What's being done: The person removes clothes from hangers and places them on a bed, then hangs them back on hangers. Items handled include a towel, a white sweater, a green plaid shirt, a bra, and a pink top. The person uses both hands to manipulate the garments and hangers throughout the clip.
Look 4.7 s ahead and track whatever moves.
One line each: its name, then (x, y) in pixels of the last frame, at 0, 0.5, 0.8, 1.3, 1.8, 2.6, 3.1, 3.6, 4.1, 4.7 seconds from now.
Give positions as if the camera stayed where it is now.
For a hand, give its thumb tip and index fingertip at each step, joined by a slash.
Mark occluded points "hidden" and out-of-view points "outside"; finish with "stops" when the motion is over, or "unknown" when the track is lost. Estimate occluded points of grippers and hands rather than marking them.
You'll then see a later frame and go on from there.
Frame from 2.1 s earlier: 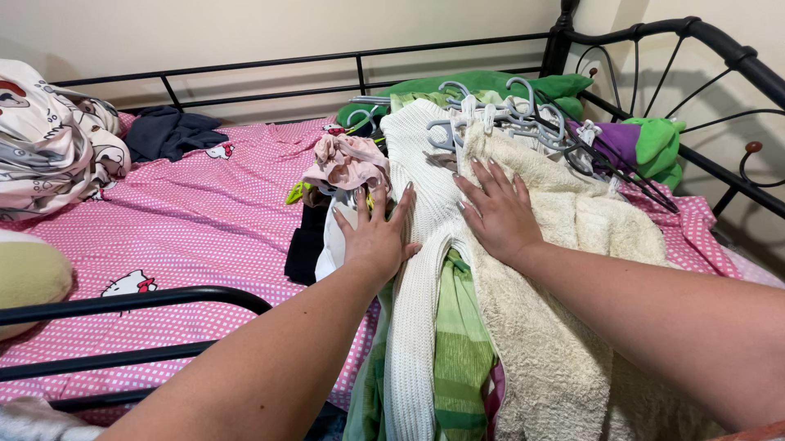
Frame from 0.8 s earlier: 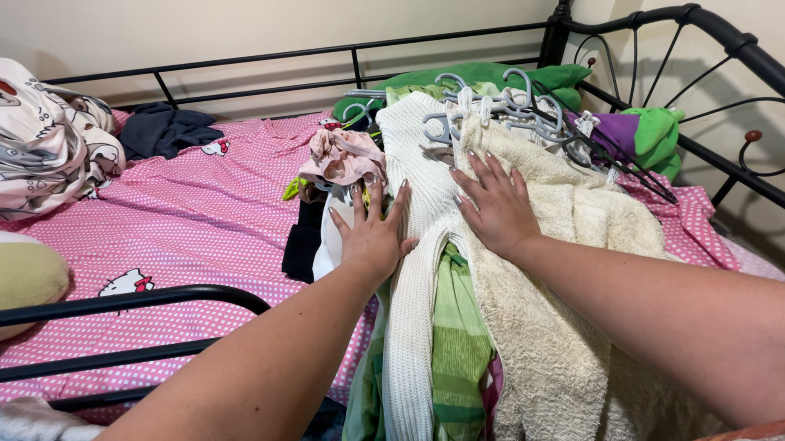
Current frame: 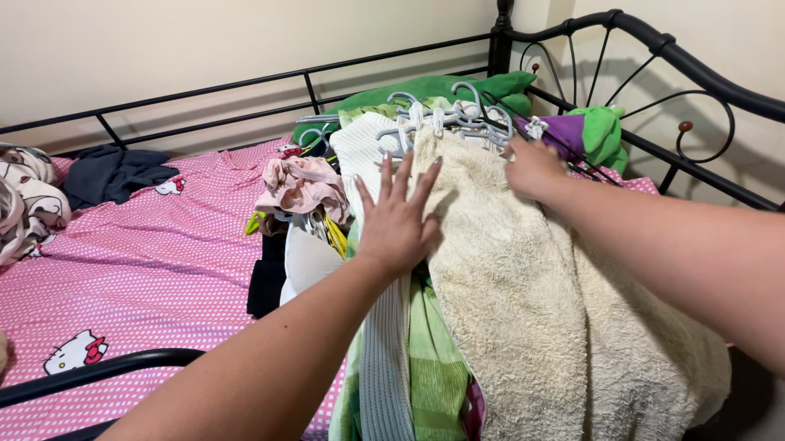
cream towel: (540, 300) (540, 300) (540, 300) (540, 300) (540, 300) (540, 300) (540, 300) (540, 300) (540, 300) (435, 286)
black hanger with white clothespins: (570, 159) (604, 135) (600, 257) (465, 339) (271, 436) outside outside outside hidden hidden
gray plastic hanger: (456, 125) (456, 125) (456, 125) (456, 125) (456, 125) (456, 125) (456, 125) (456, 125) (456, 125) (342, 157)
white clothespin: hidden hidden hidden hidden hidden hidden hidden hidden (386, 112) (373, 134)
left hand: (438, 212)/(439, 161) (486, 201)/(486, 164) (536, 163)/(535, 147) (431, 246)/(447, 232) (236, 389)/(258, 402) (206, 426)/(219, 427) outside (311, 440)/outside (419, 174)/(401, 181) (330, 183)/(324, 180)
right hand: (509, 168)/(505, 150) (594, 76)/(574, 70) (488, 135)/(481, 129) (340, 191)/(339, 187) (261, 413)/(287, 411) (252, 432)/outside outside (292, 362)/(288, 380) (463, 187)/(466, 187) (360, 149)/(361, 153)

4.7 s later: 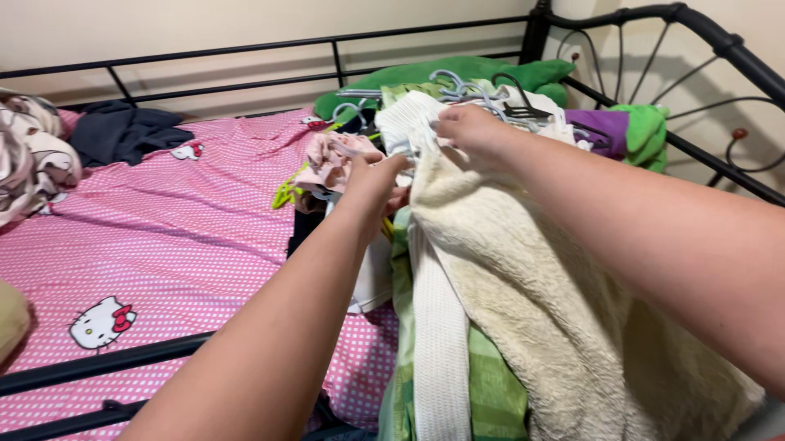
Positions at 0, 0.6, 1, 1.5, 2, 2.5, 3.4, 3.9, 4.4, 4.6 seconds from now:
cream towel: (558, 288) (567, 282) (574, 286) (567, 277) (569, 277) (577, 272) (562, 280) (559, 299) stops
gray plastic hanger: (448, 137) (455, 130) (474, 126) (495, 101) (498, 71) (484, 69) (462, 83) (407, 45) (377, 116) (374, 116)
white clothespin: (460, 114) (443, 136) (485, 61) (520, 120) (476, 112) (456, 118) (454, 116) (412, 58) (385, 113) (383, 113)
white clothespin: hidden hidden hidden hidden (576, 90) (569, 71) (472, 116) (428, 52) (391, 107) (390, 106)
left hand: (407, 164)/(397, 161) (456, 172)/(449, 173) (433, 176)/(433, 171) (385, 94)/(408, 124) (365, 62)/(391, 97) (338, 81)/(365, 108) (347, 95)/(371, 119) (295, 87)/(331, 94) (331, 164)/(343, 167) (352, 150)/(328, 155)
right hand: (430, 129)/(428, 134) (452, 133)/(447, 133) (489, 54)/(494, 59) (517, 122)/(513, 122) (486, 110)/(482, 112) (577, 64)/(573, 67) (479, 117)/(473, 111) (506, 153)/(500, 155) (467, 145)/(473, 122) (464, 160)/(461, 147)

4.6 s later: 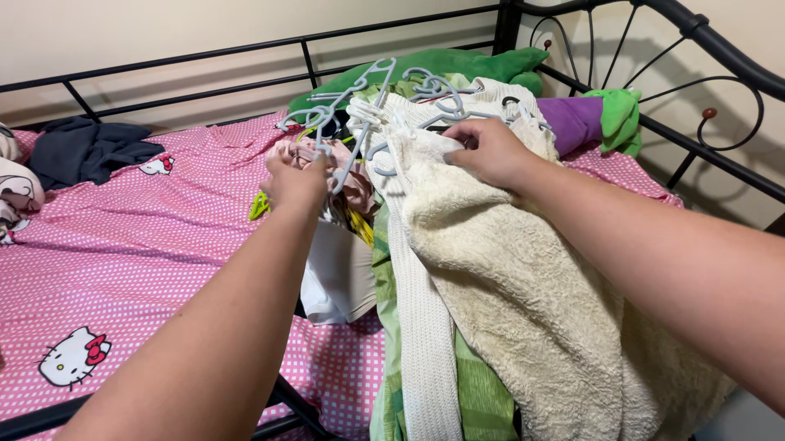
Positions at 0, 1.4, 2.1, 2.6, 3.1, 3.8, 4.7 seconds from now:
cream towel: (552, 294) (551, 279) (554, 265) (561, 268) (546, 269) (564, 271) (570, 302)
gray plastic hanger: (347, 123) (358, 104) (344, 113) (348, 111) (344, 111) (347, 115) (353, 121)
gray plastic hanger: (442, 116) (432, 106) (423, 85) (426, 91) (433, 104) (445, 89) (437, 107)
white clothespin: hidden (476, 55) (437, 109) (430, 115) (444, 131) (450, 117) (445, 135)
white clothespin: hidden hidden (538, 54) (536, 72) (547, 100) (567, 55) (521, 86)
left hand: (330, 155)/(307, 162) (362, 122)/(378, 149) (335, 97)/(353, 123) (328, 97)/(348, 121) (347, 105)/(361, 121) (345, 103)/(360, 124) (342, 117)/(355, 130)
right hand: (446, 160)/(443, 146) (488, 42)/(483, 43) (550, 37)/(550, 31) (548, 63)/(539, 61) (550, 49)/(539, 56) (576, 33)/(572, 32) (541, 65)/(529, 65)

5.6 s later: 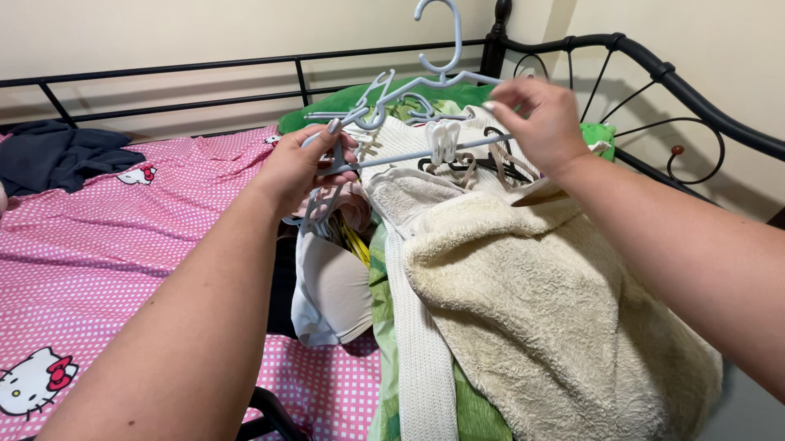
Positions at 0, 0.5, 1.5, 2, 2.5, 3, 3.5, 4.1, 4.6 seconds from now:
gray plastic hanger: (346, 141) (345, 147) (346, 159) (373, 159) (365, 188) (356, 192) (353, 191) (399, 236) (415, 248)
gray plastic hanger: (429, 120) (471, 96) (381, 161) (417, 161) (397, 184) (368, 207) (367, 210) (427, 211) (429, 258)
white clothespin: (437, 142) (468, 128) (395, 187) (423, 194) (414, 211) (394, 218) (386, 229) (496, 212) (433, 290)
white clothespin: (450, 141) (481, 132) (410, 185) (440, 193) (430, 209) (408, 215) (401, 224) (517, 212) (452, 286)
left hand: (334, 127)/(351, 146) (320, 185)/(310, 195) (265, 198)/(280, 204) (285, 191)/(294, 191) (253, 230)/(280, 218) (261, 221)/(280, 210) (215, 222)/(245, 224) (248, 280)/(282, 283) (308, 263)/(329, 266)
right hand: (491, 108)/(490, 103) (545, 103)/(530, 92) (451, 128)/(433, 107) (490, 142)/(469, 121) (469, 158)/(445, 138) (418, 151)/(402, 143) (409, 146)/(409, 152) (502, 166)/(475, 171) (471, 206)/(472, 219)

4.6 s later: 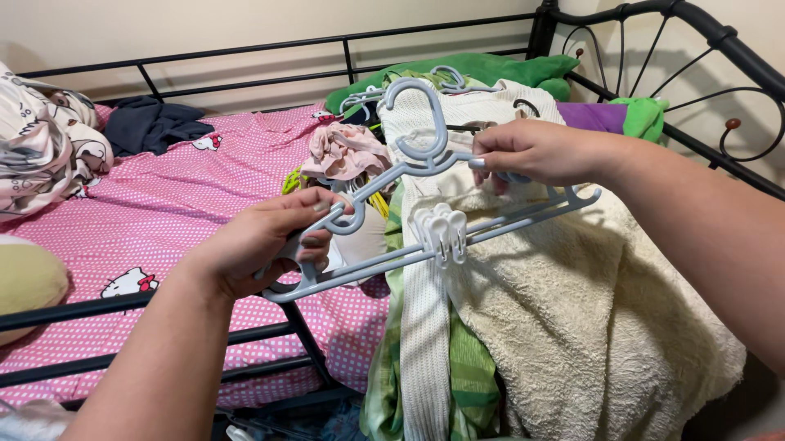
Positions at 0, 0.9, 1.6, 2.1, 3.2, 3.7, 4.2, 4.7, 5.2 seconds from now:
cream towel: (589, 306) (589, 306) (589, 306) (589, 306) (549, 280) (544, 247) (402, 241) (106, 209) (151, 289)
gray plastic hanger: (423, 198) (388, 377) (283, 397) (222, 434) hidden hidden (235, 420) stops
gray plastic hanger: (435, 208) (405, 379) (297, 396) (236, 430) hidden hidden (250, 420) stops
white clothespin: (438, 236) (405, 402) (309, 411) hidden hidden hidden hidden hidden hidden
white clothespin: (455, 234) (417, 400) (320, 409) hidden hidden hidden hidden hidden hidden
left hand: (326, 203)/(345, 209) (235, 406)/(234, 404) (217, 415)/(210, 430) (221, 437)/(231, 432) (423, 149)/(415, 142) (466, 137)/(483, 127) (362, 152)/(380, 143) (58, 148)/(46, 144) (197, 242)/(146, 216)
right hand: (479, 164)/(482, 177) (365, 343)/(376, 328) (305, 375)/(305, 367) outside/(219, 433) (553, 167)/(546, 166) (517, 145)/(519, 50) (367, 132)/(346, 114) (283, 217)/(259, 174) (236, 280)/(225, 274)

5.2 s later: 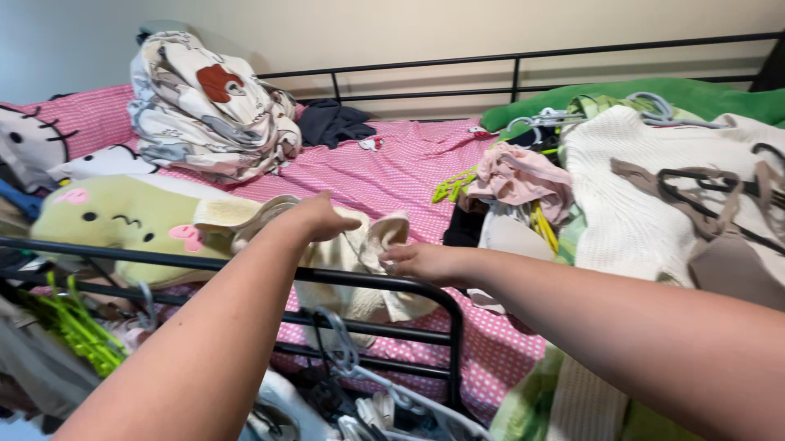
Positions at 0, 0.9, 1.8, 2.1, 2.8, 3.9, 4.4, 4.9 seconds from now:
cream towel: (325, 257) (415, 213) stops
black plastic hanger: (736, 196) (773, 174) (681, 123) (679, 148) (711, 105) outside outside (533, 158)
beige bra: (730, 257) (776, 291) outside outside outside (779, 266) outside (359, 238)
left hand: (359, 226)/(325, 197) (655, 150)/(650, 172) (491, 139)/(504, 153) (507, 148)/(517, 164) (493, 134)/(503, 150) (537, 92)/(545, 83) (684, 192)/(676, 195) (312, 168)/(281, 144)
right hand: (384, 267)/(374, 259) outside outside (757, 210)/(747, 184) outside outside outside (682, 189)/(651, 195)

